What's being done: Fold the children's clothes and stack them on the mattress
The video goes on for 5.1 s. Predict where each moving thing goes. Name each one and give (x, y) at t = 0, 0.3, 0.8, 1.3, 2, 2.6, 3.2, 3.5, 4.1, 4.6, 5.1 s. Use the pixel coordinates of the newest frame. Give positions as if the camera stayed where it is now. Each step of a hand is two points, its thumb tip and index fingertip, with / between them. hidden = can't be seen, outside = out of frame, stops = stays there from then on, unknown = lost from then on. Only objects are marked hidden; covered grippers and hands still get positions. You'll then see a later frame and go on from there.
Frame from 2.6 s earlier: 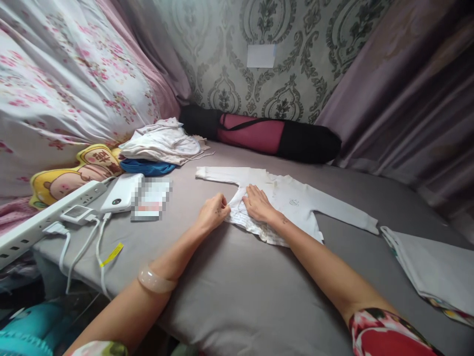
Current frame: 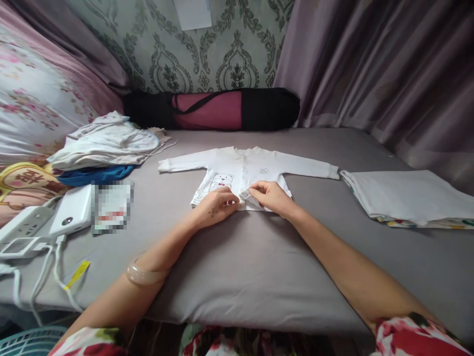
left hand: (241, 205)/(239, 209) (235, 202)/(234, 209) (244, 206)/(249, 195) (243, 207)/(247, 196) (243, 208)/(247, 196) (245, 212)/(249, 202) (237, 204)/(235, 190) (237, 204)/(235, 190) (229, 196)/(225, 183) (229, 198)/(221, 183) (229, 199)/(221, 185)
right hand: (249, 192)/(248, 197) (247, 201)/(241, 203) (260, 171)/(256, 166) (259, 183)/(256, 170) (263, 215)/(251, 200) (266, 234)/(249, 229) (251, 170)/(255, 161) (251, 157)/(256, 150) (222, 166)/(224, 159) (218, 158)/(225, 151) (219, 154)/(225, 147)

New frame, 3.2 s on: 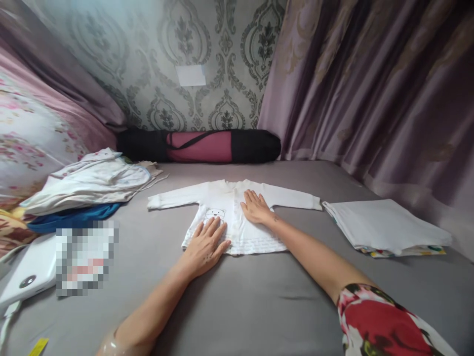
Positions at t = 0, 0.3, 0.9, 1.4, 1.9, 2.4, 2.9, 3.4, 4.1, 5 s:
white long-sleeved baby shirt: (235, 214) (235, 214) (235, 214) (235, 214) (235, 214) (235, 214) (235, 214) (235, 214) (240, 214) (245, 215)
left hand: (229, 242)/(227, 225) (229, 242)/(227, 225) (221, 234)/(216, 219) (221, 235)/(213, 218) (221, 237)/(213, 220) (213, 229)/(210, 221) (215, 228)/(212, 221) (231, 207)/(229, 204) (266, 199)/(264, 188) (268, 198)/(266, 185)
right hand: (242, 203)/(245, 193) (241, 189)/(245, 182) (214, 200)/(215, 193) (209, 192)/(216, 183) (210, 187)/(216, 179) (221, 177)/(221, 172) (300, 190)/(297, 188) (314, 198)/(310, 196) (303, 177)/(303, 178) (277, 165)/(279, 166)

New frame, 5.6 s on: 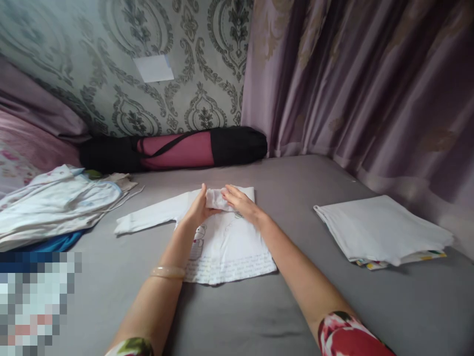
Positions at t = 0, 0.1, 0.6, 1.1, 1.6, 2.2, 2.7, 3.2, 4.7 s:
left hand: (207, 184)/(221, 191) (212, 186)/(220, 192) (214, 196)/(212, 199) (204, 202)/(209, 195) (201, 205)/(206, 198) (204, 213)/(208, 203) (206, 222)/(206, 210) (205, 226)/(205, 213) (147, 215)/(149, 209)
right hand: (224, 189)/(223, 185) (238, 181)/(231, 182) (268, 178)/(261, 176) (241, 199)/(245, 189) (239, 201)/(246, 190) (232, 203)/(239, 191) (229, 203)/(235, 192) (210, 210)/(213, 199) (201, 201)/(205, 190)

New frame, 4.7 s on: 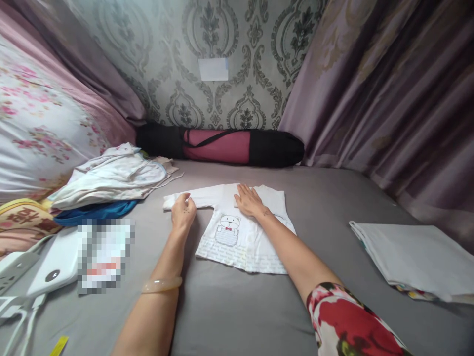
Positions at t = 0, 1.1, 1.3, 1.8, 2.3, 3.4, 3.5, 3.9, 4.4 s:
left hand: (190, 199)/(190, 194) (175, 202)/(161, 202) (175, 202)/(161, 201) (178, 202)/(169, 205) (176, 190)/(174, 192) (219, 179)/(216, 179) (234, 186)/(231, 181) (228, 204)/(223, 184) (220, 212)/(226, 194)
right hand: (236, 195)/(239, 186) (265, 188)/(270, 183) (269, 193)/(276, 187) (269, 194)/(274, 188) (225, 197)/(227, 187) (243, 183)/(231, 191) (251, 184)/(236, 193) (250, 192)/(247, 190) (259, 197)/(259, 194)

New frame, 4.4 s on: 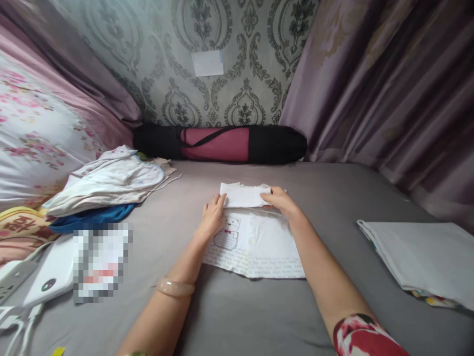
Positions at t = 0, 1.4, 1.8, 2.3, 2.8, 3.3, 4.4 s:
left hand: (219, 214)/(225, 195) (217, 221)/(218, 208) (248, 238)/(251, 219) (256, 269)/(262, 234) (234, 212)/(232, 198) (232, 213)/(230, 202) (231, 211)/(229, 200)
right hand: (259, 197)/(259, 194) (253, 270)/(247, 276) (267, 237)/(259, 233) (274, 267)/(262, 241) (268, 194)/(266, 197) (268, 195)/(268, 193) (229, 199)/(228, 190)

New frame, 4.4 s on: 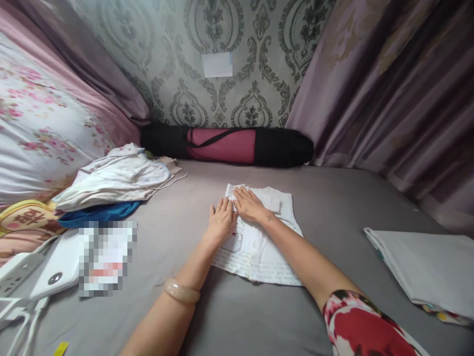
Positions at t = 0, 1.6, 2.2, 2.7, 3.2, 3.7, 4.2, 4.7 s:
right hand: (234, 201)/(233, 191) (227, 192)/(231, 183) (251, 191)/(253, 182) (260, 197)/(263, 190) (271, 199)/(275, 191) (261, 214)/(259, 200) (255, 246)/(255, 225) (249, 283)/(247, 251)

